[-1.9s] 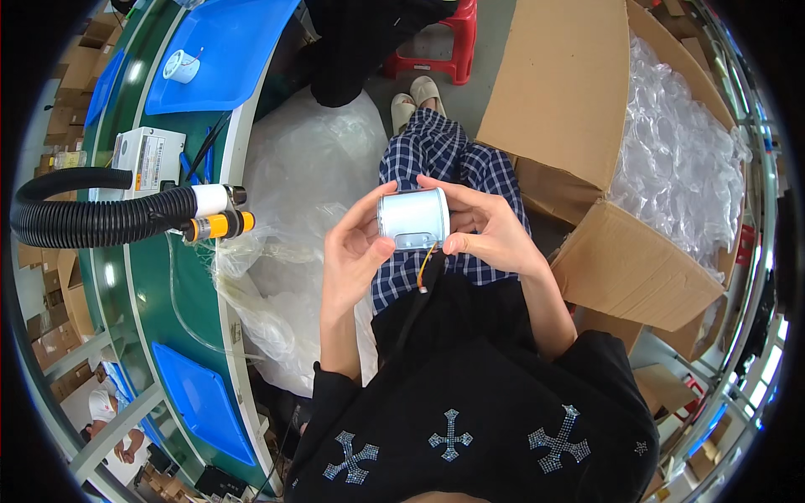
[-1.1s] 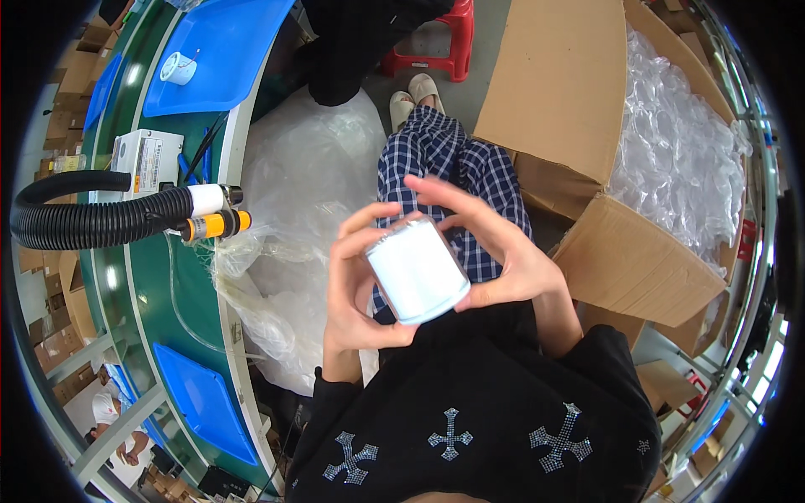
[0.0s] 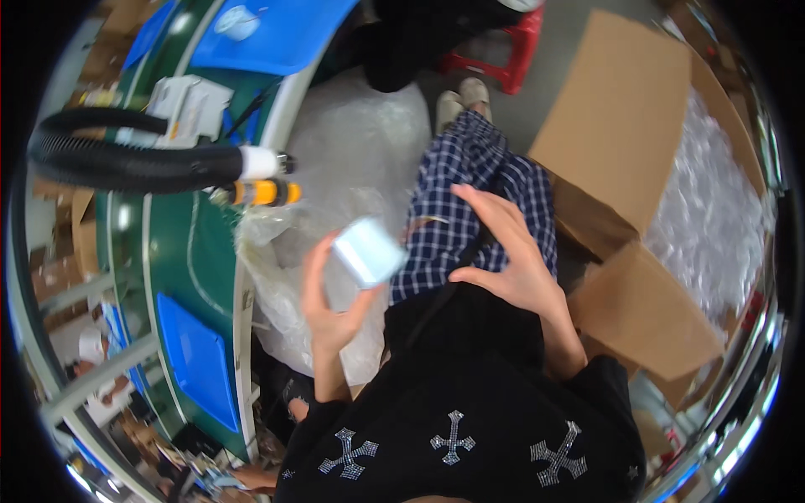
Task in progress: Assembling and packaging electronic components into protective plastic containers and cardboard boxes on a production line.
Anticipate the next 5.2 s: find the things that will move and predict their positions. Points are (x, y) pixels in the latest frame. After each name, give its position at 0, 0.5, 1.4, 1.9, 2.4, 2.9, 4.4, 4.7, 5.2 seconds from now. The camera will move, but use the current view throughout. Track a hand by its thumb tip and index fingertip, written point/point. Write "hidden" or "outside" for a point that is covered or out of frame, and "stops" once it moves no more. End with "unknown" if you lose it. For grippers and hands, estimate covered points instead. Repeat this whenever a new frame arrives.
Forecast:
light blue cylindrical component with wire: (369, 251) (198, 352) (233, 302) (246, 298) (305, 295) (313, 301) (365, 182) (404, 203) (420, 223)
clear plastic cup-shaped cover: (367, 250) (199, 355) (229, 300) (242, 296) (302, 292) (310, 298) (366, 178) (403, 200) (419, 219)
left hand: (375, 283)/(329, 238) (192, 359)/(200, 357) (265, 336)/(179, 315) (273, 329)/(195, 303) (325, 328)/(263, 294) unknown
right hand: (456, 278)/(465, 194) (476, 224)/(470, 193) (491, 236)/(482, 207) (457, 244)/(446, 215) (334, 313)/(308, 232) (360, 285)/(328, 246) (374, 210)/(381, 149) (422, 246)/(428, 158) (446, 271)/(451, 172)

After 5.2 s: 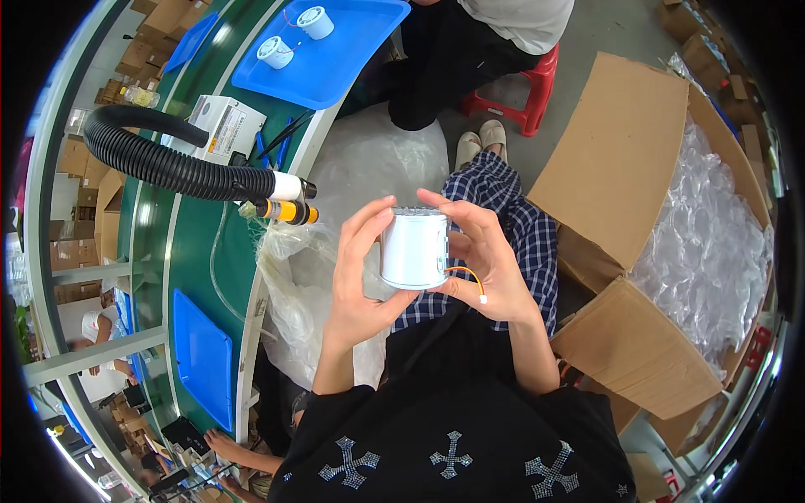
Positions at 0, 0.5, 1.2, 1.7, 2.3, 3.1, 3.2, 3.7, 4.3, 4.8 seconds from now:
light blue cylindrical component with wire: (414, 249) (436, 267) (399, 262) (295, 281) (339, 238) (353, 237) (355, 240) (372, 261) (385, 264) (386, 253)
clear plastic cup-shaped cover: (414, 245) (431, 263) (398, 267) (298, 283) (341, 241) (357, 239) (359, 242) (376, 267) (390, 272) (390, 267)
black tweezers: (288, 130) (288, 130) (288, 130) (280, 133) (360, 256) (384, 251) (390, 256) (414, 295) (418, 303) (472, 294)
left hand: (422, 280)/(389, 213) (427, 292)/(429, 216) (406, 284)/(402, 237) (291, 300)/(296, 243) (306, 230)/(331, 216) (334, 229)/(346, 216) (342, 231)/(347, 217) (373, 245)/(368, 226) (389, 244)/(387, 228) (405, 248)/(388, 224)
right hand: (434, 292)/(444, 205) (459, 278)/(441, 211) (416, 280)/(393, 235) (290, 126)/(294, 124) (385, 270)/(386, 264) (406, 267)/(407, 257) (409, 268)/(409, 260) (426, 306)/(423, 294) (424, 312)/(419, 301) (477, 299)/(475, 293)

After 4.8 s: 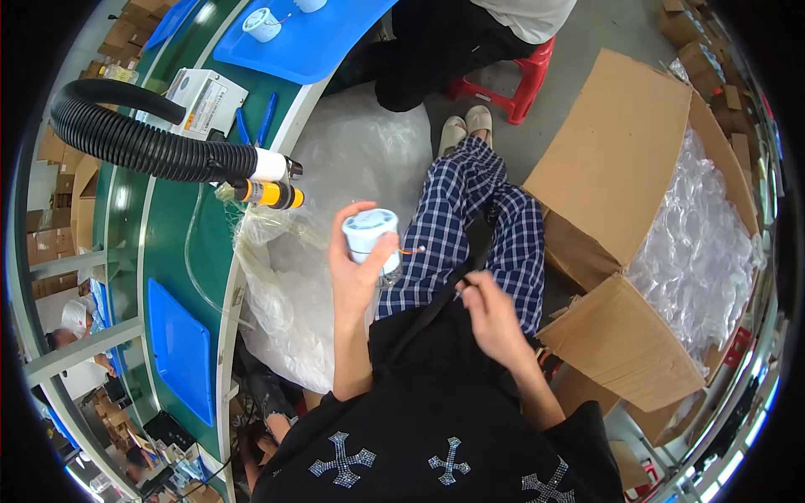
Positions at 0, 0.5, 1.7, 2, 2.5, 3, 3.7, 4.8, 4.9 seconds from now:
light blue cylindrical component with wire: (372, 240) (440, 255) (335, 186) (347, 190) (454, 158) (458, 164) (433, 224) (469, 257) (472, 257)
clear plastic cup-shaped cover: (376, 255) (437, 260) (328, 193) (329, 208) (348, 197) (333, 190) (402, 231) (463, 261) (466, 260)
black tweezers: (463, 284) (467, 234) (346, 155) (370, 160) (483, 169) (488, 178) (478, 212) (505, 236) (512, 239)
left hand: (393, 234)/(375, 209) (460, 288)/(425, 199) (336, 215)/(316, 182) (360, 225)/(325, 173) (312, 158)/(380, 146) (306, 152)/(347, 138) (396, 197)/(417, 175) (455, 182)/(494, 210) (455, 184)/(496, 207)
right hand: (467, 289)/(464, 282) (449, 260)/(439, 215) (344, 189)/(331, 161) (365, 198)/(357, 161) (474, 166)/(476, 148) (479, 173)/(475, 158) (442, 240)/(450, 204) (474, 271)/(472, 230) (478, 266)/(479, 221)

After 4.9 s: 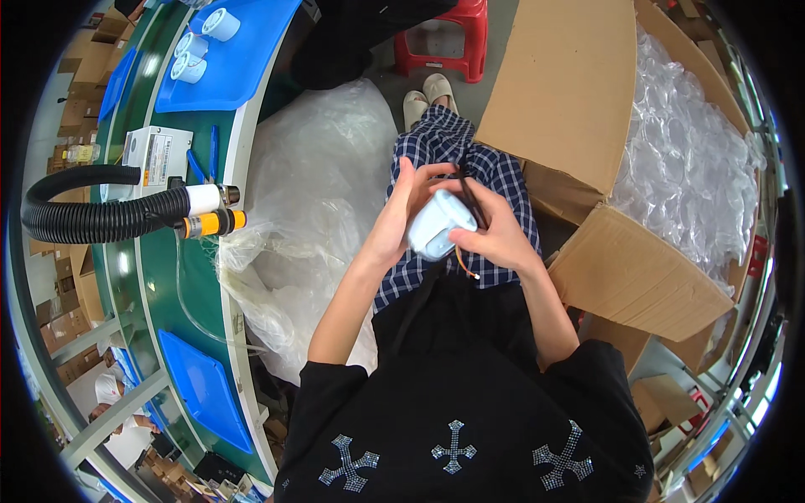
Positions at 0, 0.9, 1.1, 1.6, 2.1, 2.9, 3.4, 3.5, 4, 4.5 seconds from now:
light blue cylindrical component with wire: (440, 225) (441, 242) (434, 243) (421, 232) (424, 223) (438, 239) (413, 240) (358, 252) (209, 385) hidden
clear plastic cup-shaped cover: (435, 230) (435, 246) (429, 247) (416, 232) (420, 221) (436, 235) (411, 238) (355, 250) (212, 387) hidden
black tweezers: (469, 196) (479, 211) (492, 204) (490, 224) (473, 212) (476, 185) (455, 195) (438, 198) (335, 245) (159, 244)
left hand: (400, 156)/(456, 168) (439, 291)/(425, 187) (439, 298)/(416, 196) (445, 281)/(398, 188) (436, 269)/(394, 195) (449, 287)/(401, 209) (423, 276)/(377, 222) (377, 278)/(321, 243) (203, 394)/(209, 398) (198, 385)/(189, 391)
right hand: (447, 233)/(439, 187) (471, 267)/(442, 193) (474, 258)/(455, 177) (450, 274)/(448, 200) (452, 248)/(439, 197) (507, 194)/(427, 193) (477, 186)/(406, 193) (459, 177)/(400, 180) (337, 262)/(324, 247) (255, 269)/(238, 240)

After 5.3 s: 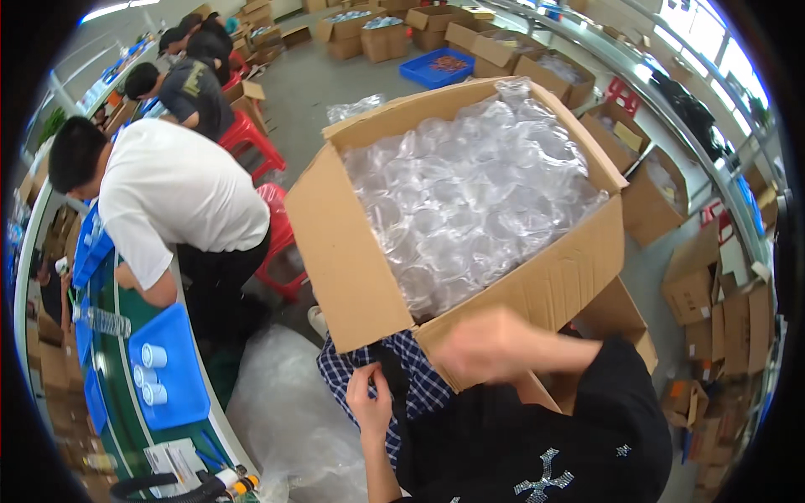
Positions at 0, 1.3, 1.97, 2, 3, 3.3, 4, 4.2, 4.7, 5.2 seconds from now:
clear cover in a plastic bag: hidden (327, 416) outside outside outside stops
clear plastic cup-shaped cover: hidden (329, 423) outside outside (322, 501) (343, 490) outside outside outside outside
small clear plastic bag: hidden (328, 422) outside outside (312, 497) (281, 500) (335, 472) (339, 472) hidden hidden
left hand: (376, 372)/(377, 368) (342, 420)/(327, 406) outside outside outside/(310, 502) outside/(330, 477) outside outside outside outside
right hand: (454, 362)/(441, 357) (357, 431)/(323, 428) outside outside (298, 491)/(285, 492) (291, 492)/(281, 500) (356, 466)/(341, 470) (357, 463)/(344, 472) outside (330, 493)/(330, 494)

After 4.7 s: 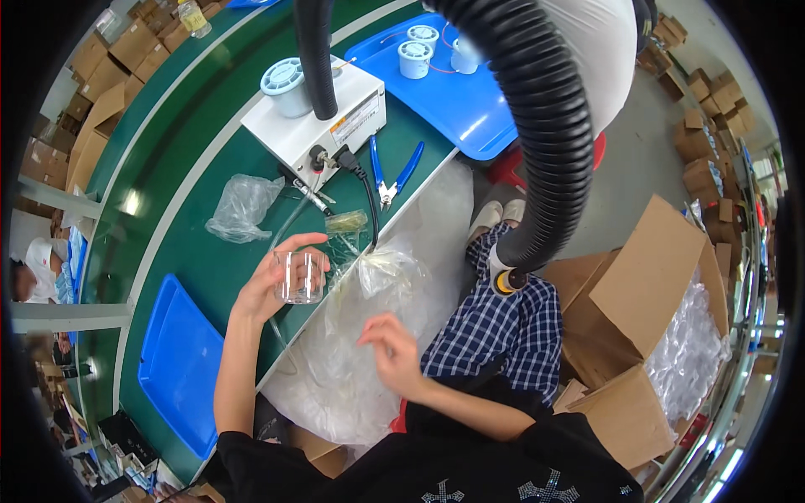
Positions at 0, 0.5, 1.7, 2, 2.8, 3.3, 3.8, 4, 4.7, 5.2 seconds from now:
clear plastic cup-shaped cover: (299, 277) (301, 276) (301, 258) (298, 270) (382, 303) (423, 319) (492, 346) (511, 346) (535, 348) (553, 367)
light blue cylindrical component with wire: (467, 54) (467, 54) (478, 63) (504, 202) (481, 242) (455, 267) (530, 351) (542, 353) (537, 349) (549, 369)
left hand: (280, 268)/(323, 236) (283, 265)/(325, 239) (284, 254)/(311, 229) (271, 257)/(301, 234) (383, 335)/(356, 277) (411, 323)/(407, 293) (508, 368)/(500, 318) (527, 369)/(517, 307) (540, 388)/(538, 304) (541, 399)/(549, 334)
right hand: (371, 337)/(363, 343) (359, 315)/(354, 312) (470, 63)/(481, 44) (485, 231)/(514, 202) (486, 240)/(462, 232) (476, 257)/(456, 246) (524, 372)/(531, 332) (540, 377)/(562, 332) (531, 387)/(557, 325) (547, 398)/(572, 331)

